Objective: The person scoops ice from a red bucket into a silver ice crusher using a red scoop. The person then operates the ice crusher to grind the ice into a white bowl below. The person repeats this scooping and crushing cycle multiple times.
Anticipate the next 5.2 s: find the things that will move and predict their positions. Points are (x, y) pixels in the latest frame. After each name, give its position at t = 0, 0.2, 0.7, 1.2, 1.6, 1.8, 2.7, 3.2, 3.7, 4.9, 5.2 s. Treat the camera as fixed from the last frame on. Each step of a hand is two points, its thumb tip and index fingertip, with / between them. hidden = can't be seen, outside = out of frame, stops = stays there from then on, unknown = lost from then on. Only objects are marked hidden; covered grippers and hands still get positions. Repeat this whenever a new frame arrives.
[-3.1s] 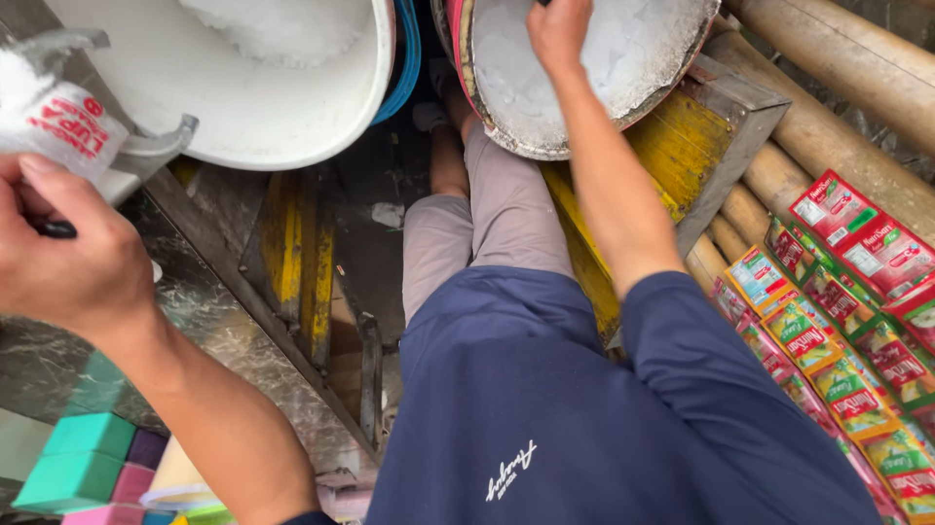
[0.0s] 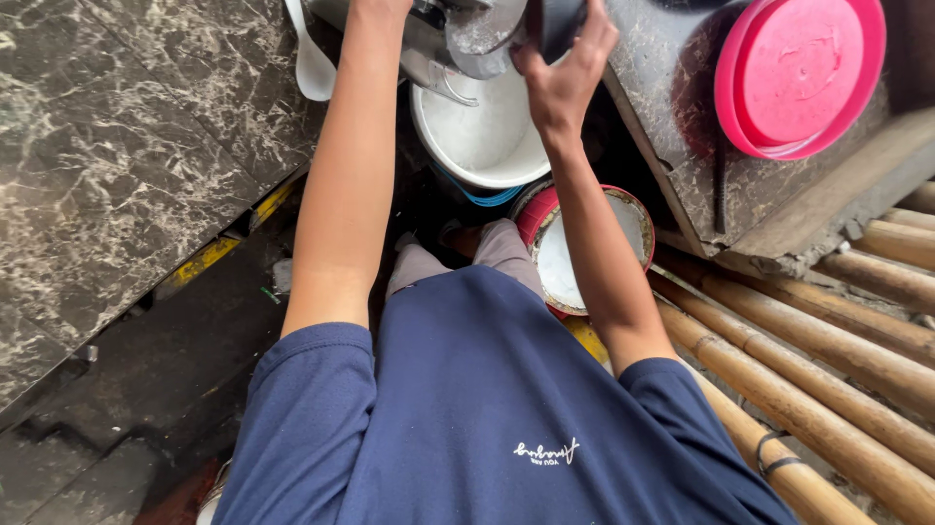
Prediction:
red and black scoop bowl: (555, 23) (560, 38) (597, 202) (570, 265) (569, 262) (567, 264) (568, 261) (567, 257) (566, 256) (564, 251) (553, 251)
ice crusher lever lid with red handle: (424, 12) (465, 16) (473, 7) (469, 10) (480, 20) (484, 21) (480, 26) (484, 18) (481, 21) (474, 27) (447, 30)
left hand: (560, 5)/(553, 18) (566, 14)/(559, 27) (567, 50)/(563, 53) (552, 57)/(547, 65) (558, 65)/(553, 76) (559, 69)/(553, 78) (560, 69)/(549, 76) (560, 69)/(553, 77) (555, 76)/(550, 84) (545, 80)/(536, 89) (525, 83)/(514, 83)
right hand: (531, 43)/outside (565, 61)/(590, 42) (602, 210)/(612, 207) (565, 262)/(600, 281) (564, 263)/(601, 269) (562, 264)/(599, 269) (560, 264)/(602, 263) (561, 261)/(600, 260) (558, 260)/(598, 258) (557, 257)/(594, 252) (550, 253)/(582, 253)

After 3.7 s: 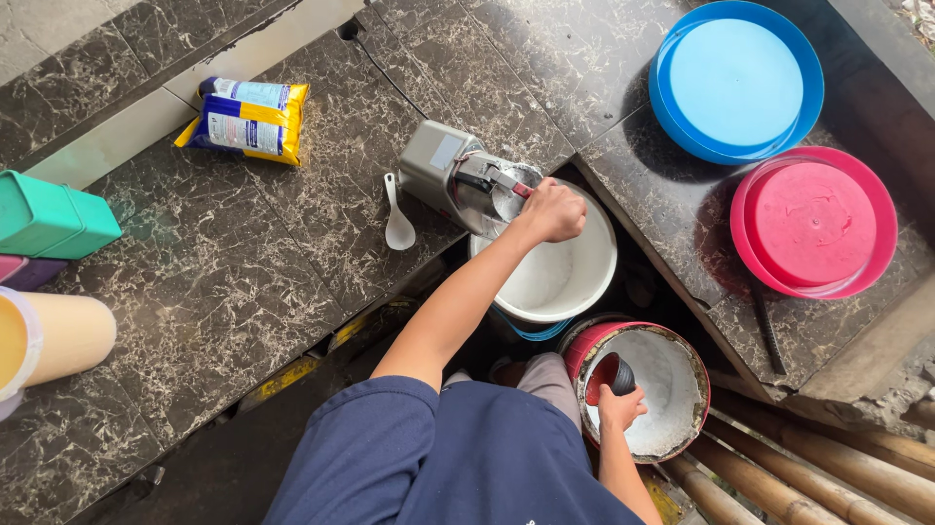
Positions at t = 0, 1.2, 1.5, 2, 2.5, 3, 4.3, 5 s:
red and black scoop bowl: (609, 376) (607, 373) (598, 375) (617, 382) (587, 377) (560, 373) (620, 425) (637, 422)
ice crusher lever lid with red handle: (517, 187) (513, 190) (493, 193) (495, 192) (534, 195) (530, 193) (485, 210) (496, 212)
left hand: (575, 219)/(572, 225) (568, 222)/(562, 229) (552, 225)/(544, 226) (528, 225)/(532, 230) (533, 229)/(543, 233) (535, 231)/(542, 233) (537, 243)/(535, 245) (544, 246)/(540, 244)
right hand: (602, 380)/(643, 379) (600, 377)/(638, 374) (595, 376)/(628, 378) (618, 383)/(638, 395) (591, 368)/(596, 365) (569, 396)/(578, 371) (610, 445)/(617, 429) (619, 435)/(622, 423)

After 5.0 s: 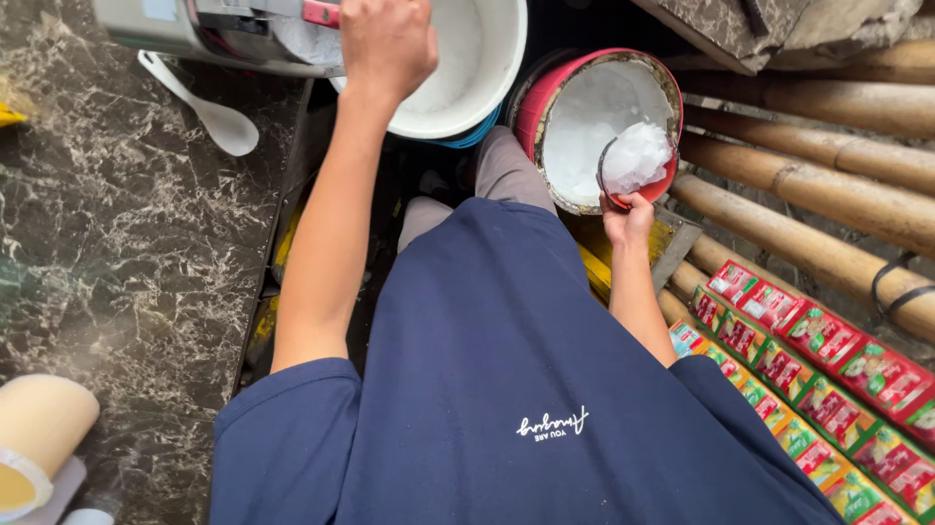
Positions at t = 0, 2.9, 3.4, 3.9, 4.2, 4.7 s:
red and black scoop bowl: (637, 166) outside (626, 103) (592, 137) (579, 136) (577, 136)
ice crusher lever lid with red handle: (314, 12) hidden outside (294, 0) outside hidden
right hand: (620, 191)/(621, 175) (506, 16)/(509, 2) (621, 119)/(649, 112) (585, 151)/(624, 126) (573, 149)/(608, 123) (577, 151)/(610, 123)

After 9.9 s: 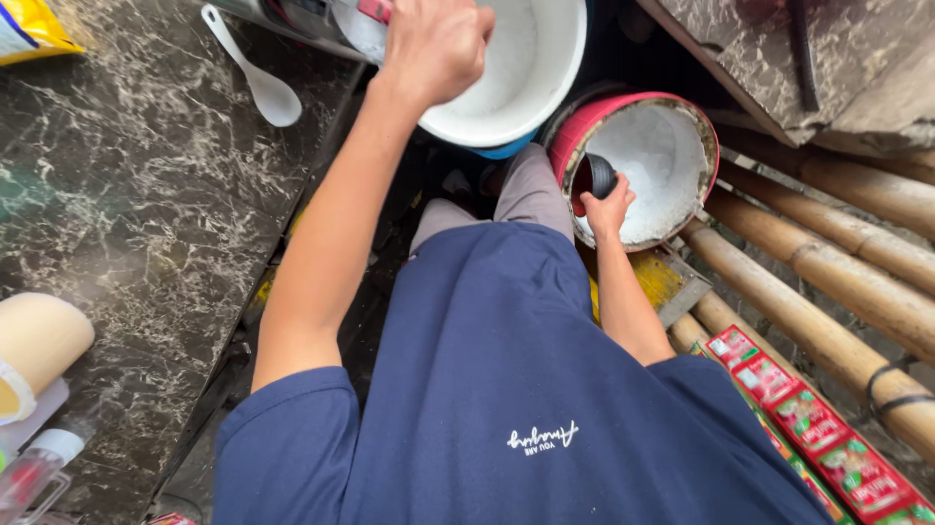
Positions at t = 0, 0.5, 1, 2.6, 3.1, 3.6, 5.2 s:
red and black scoop bowl: (593, 179) (594, 177) (592, 178) (591, 183) (587, 187) (639, 164) (643, 202)
ice crusher lever lid with red handle: (371, 7) (377, 10) (379, 9) hidden hidden (382, 1) (374, 39)
right hand: (585, 192)/(621, 169) (584, 193)/(619, 170) (583, 193)/(619, 170) (583, 197)/(618, 174) (584, 201)/(615, 181) (635, 174)/(664, 170) (636, 235)/(644, 207)

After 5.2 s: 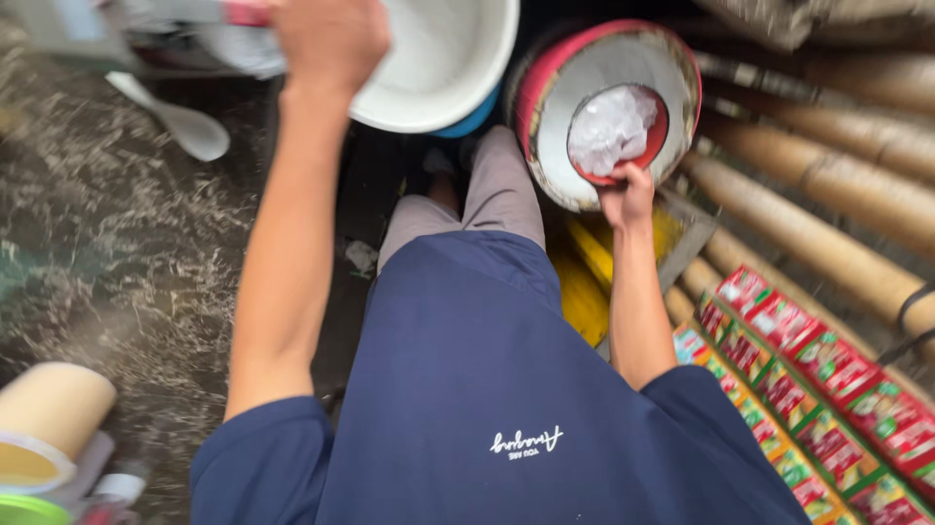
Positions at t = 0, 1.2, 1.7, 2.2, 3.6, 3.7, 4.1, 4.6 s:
red and black scoop bowl: (618, 134) outside outside outside (587, 135) stops
ice crusher lever lid with red handle: (241, 12) hidden hidden (207, 2) hidden hidden hidden hidden
right hand: (616, 174)/(621, 140) outside outside (487, 32)/outside (582, 149)/(621, 134) stops

